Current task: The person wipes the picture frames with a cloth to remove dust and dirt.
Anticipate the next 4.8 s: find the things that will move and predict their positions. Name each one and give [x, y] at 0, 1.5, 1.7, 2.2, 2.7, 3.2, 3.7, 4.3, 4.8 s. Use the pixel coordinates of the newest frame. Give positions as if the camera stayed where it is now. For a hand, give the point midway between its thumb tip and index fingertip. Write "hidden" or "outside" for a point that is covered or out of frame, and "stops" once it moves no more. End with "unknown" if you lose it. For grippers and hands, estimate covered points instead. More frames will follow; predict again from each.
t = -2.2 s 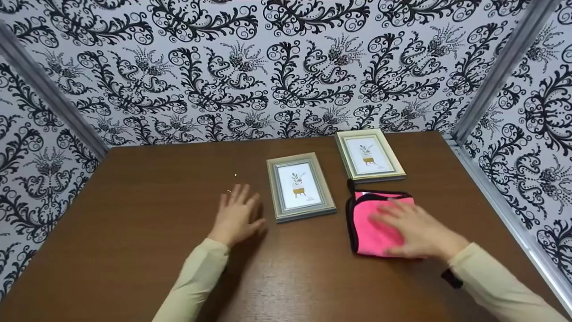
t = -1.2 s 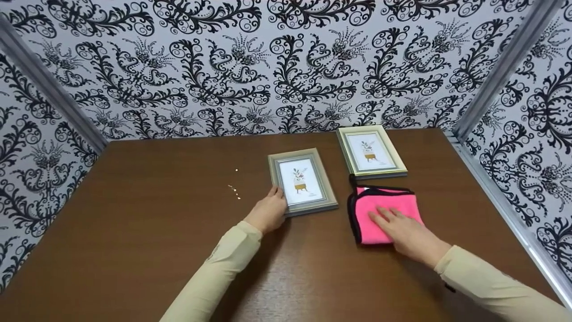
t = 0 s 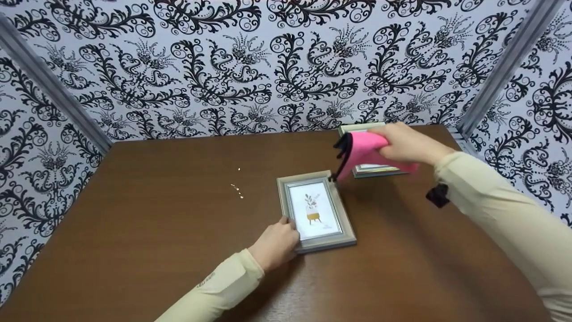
gray-beige picture frame: [315, 210] [327, 226] stops
pink cloth with black trim: [372, 151] [312, 180] [293, 185] [295, 184] [328, 178] [301, 184] [295, 184] [333, 178] [327, 185]
left hand: [296, 247] [303, 265] stops
right hand: [375, 152] [311, 190] [291, 193] [299, 190] [333, 190] [301, 193] [299, 191] [337, 190] [325, 198]

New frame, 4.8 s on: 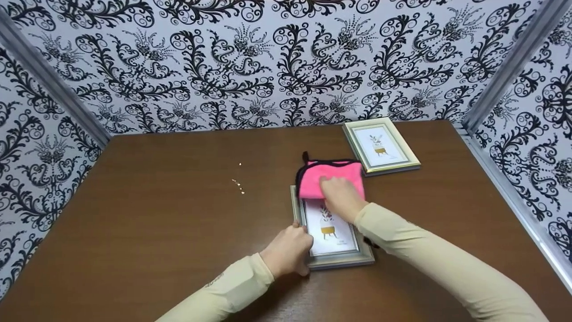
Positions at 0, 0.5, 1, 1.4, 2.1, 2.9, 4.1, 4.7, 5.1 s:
pink cloth with black trim: [331, 181] [292, 193] [316, 192] [341, 189] [298, 193] [342, 188] [356, 235] [344, 194] [348, 202]
right hand: [328, 194] [293, 203] [320, 203] [341, 202] [303, 204] [351, 193] [369, 245] [354, 201] [363, 210]

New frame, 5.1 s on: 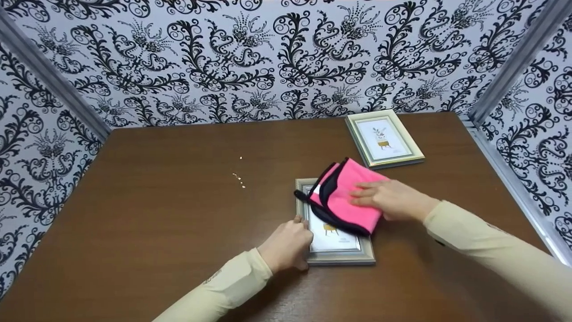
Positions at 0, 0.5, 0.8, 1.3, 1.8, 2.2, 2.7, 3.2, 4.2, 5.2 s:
pink cloth with black trim: [350, 197] [359, 235] [358, 231] [345, 188] [344, 175] [348, 171] [358, 195] [365, 211] [353, 183] [347, 176]
right hand: [365, 205] [375, 250] [370, 241] [353, 195] [352, 190] [349, 177] [359, 208] [367, 225] [352, 194] [347, 188]

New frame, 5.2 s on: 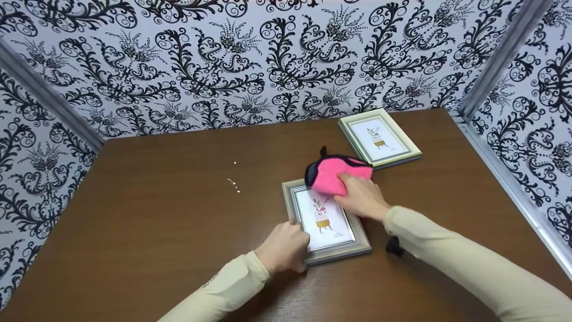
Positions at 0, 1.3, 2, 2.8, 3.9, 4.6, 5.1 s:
pink cloth with black trim: [340, 176] [344, 197] [345, 210] [316, 193] [315, 200] [328, 206] [336, 210]
left hand: [301, 260] [290, 190] [290, 187] [288, 185] [287, 185] [286, 184] [290, 186]
right hand: [340, 188] [349, 215] [348, 227] [309, 207] [308, 218] [330, 220] [330, 227]

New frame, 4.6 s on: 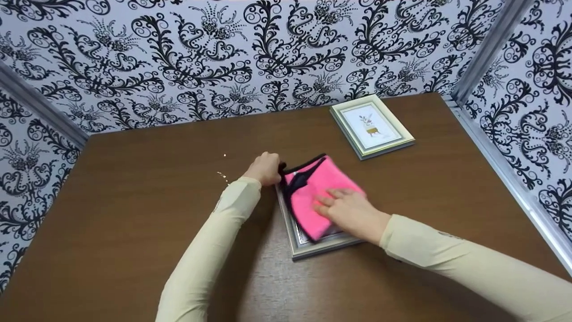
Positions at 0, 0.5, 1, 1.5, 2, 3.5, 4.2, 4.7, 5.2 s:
pink cloth with black trim: [321, 197] [329, 201] [303, 216] [334, 209] [316, 224] [304, 240] [334, 234] [313, 247] [369, 234]
right hand: [323, 211] [323, 218] [306, 233] [335, 228] [312, 242] [313, 258] [341, 254] [327, 262] [382, 252]

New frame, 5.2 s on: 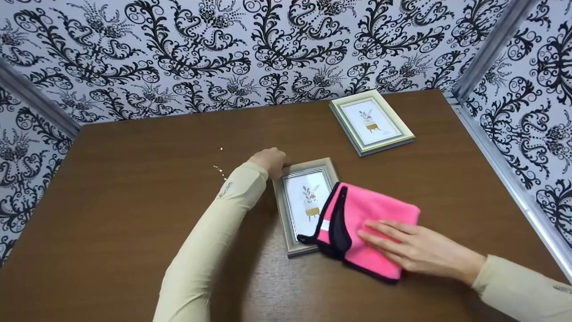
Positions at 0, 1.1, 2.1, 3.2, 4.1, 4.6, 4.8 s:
pink cloth with black trim: [367, 232] [337, 237] [344, 235] [294, 241] [285, 214] [296, 238] [287, 214]
right hand: [380, 250] [345, 260] [355, 253] [299, 251] [292, 224] [307, 240] [299, 222]

